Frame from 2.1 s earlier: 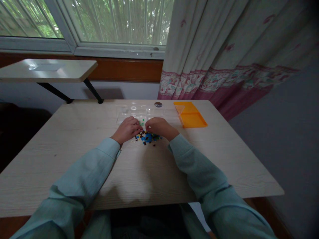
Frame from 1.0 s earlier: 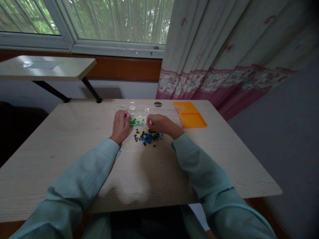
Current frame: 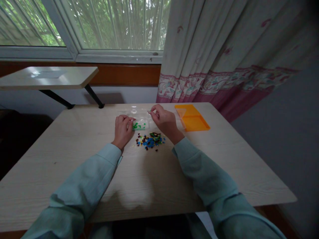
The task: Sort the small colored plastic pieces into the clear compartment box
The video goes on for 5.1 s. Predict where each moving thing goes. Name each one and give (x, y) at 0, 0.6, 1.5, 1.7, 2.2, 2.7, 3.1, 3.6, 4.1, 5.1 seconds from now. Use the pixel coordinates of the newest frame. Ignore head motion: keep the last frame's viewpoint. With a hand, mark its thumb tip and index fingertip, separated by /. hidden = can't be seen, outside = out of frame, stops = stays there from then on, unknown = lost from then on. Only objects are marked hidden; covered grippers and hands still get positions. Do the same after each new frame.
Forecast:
left hand: (132, 121)/(135, 120) (134, 122)/(136, 120) (139, 138)/(141, 136) (138, 139)/(141, 137) (139, 139)/(140, 137) (141, 138)/(141, 137) (138, 130)/(138, 129) (136, 127)/(135, 127) (131, 125)/(135, 121) (132, 126)/(135, 125)
right hand: (151, 112)/(152, 111) (151, 116)/(149, 112) (151, 131)/(149, 131) (151, 129)/(150, 130) (153, 129)/(152, 130) (155, 133)/(152, 134) (155, 134)/(151, 134) (154, 133)/(151, 134) (155, 131)/(152, 133) (156, 134)/(152, 135)

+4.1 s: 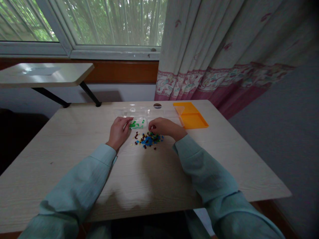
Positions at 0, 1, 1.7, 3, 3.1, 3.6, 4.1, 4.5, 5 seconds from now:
small green plastic piece: hidden (150, 132) (146, 123) hidden hidden hidden hidden hidden hidden
small green plastic piece: hidden hidden hidden hidden hidden (154, 137) (148, 127) (143, 121) (144, 120)
right hand: (153, 129)/(150, 131) (154, 133)/(151, 133) (148, 123)/(148, 123) (157, 137)/(156, 138) (156, 138)/(155, 138) (157, 137)/(156, 139) (152, 126)/(151, 126) (145, 121)/(146, 122) (147, 120)/(146, 120)

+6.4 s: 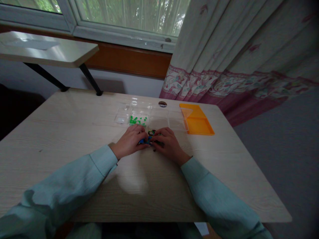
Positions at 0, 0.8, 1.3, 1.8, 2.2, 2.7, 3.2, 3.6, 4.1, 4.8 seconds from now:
left hand: (149, 146)/(147, 140) (149, 148)/(156, 137) (149, 147)/(153, 140) (148, 146)/(152, 140) (149, 146)/(152, 139) (149, 147)/(154, 142) (149, 147)/(153, 141) (149, 147)/(153, 141) (148, 147)/(153, 142) (152, 143)/(155, 138)
right hand: (153, 143)/(151, 141) (161, 138)/(156, 136) (162, 139)/(157, 135) (158, 142)/(156, 137) (158, 141)/(155, 139) (158, 141)/(154, 138) (159, 140)/(155, 138) (158, 142)/(154, 140) (159, 139)/(157, 139) (154, 141)/(151, 143)

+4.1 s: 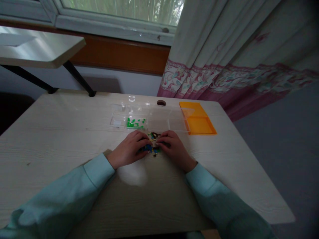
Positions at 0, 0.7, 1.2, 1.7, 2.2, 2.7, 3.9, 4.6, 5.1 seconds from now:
left hand: (148, 152)/(152, 146) (152, 149)/(155, 144) (132, 127)/(131, 128) (131, 126)/(128, 134) (131, 125)/(131, 126) (133, 126)/(132, 125) (140, 135)/(144, 132) (153, 152)/(153, 147) (151, 150)/(150, 147)
right hand: (159, 143)/(157, 143) (154, 148)/(151, 149) (169, 136)/(164, 135) (166, 140)/(163, 137) (166, 140)/(162, 138) (166, 141)/(162, 138) (164, 140)/(162, 140) (157, 151)/(155, 150) (159, 144)/(157, 144)

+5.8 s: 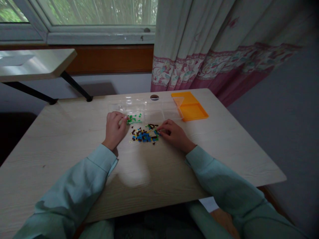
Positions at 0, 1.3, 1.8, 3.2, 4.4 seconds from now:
left hand: (127, 118)/(128, 120) (130, 120)/(129, 118) (130, 120)/(129, 119) (152, 135)/(152, 131) (131, 119)/(130, 119)

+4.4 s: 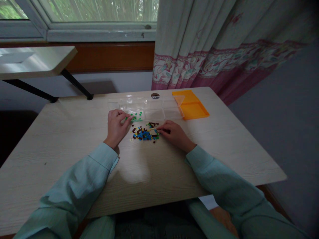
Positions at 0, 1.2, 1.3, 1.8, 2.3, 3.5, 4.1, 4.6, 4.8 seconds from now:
small clear plastic piece: hidden (160, 127) (160, 127) (154, 133) (152, 130) hidden hidden hidden hidden
left hand: (132, 117)/(131, 117) (130, 117)/(131, 115) (131, 117)/(132, 115) (153, 135)/(154, 129) (151, 133)/(151, 130) (126, 116)/(125, 122) stops
right hand: (160, 131)/(156, 130) (161, 128)/(161, 127) (161, 127)/(162, 127) (154, 133)/(155, 135) (155, 131)/(156, 138) (162, 133)/(157, 133) stops

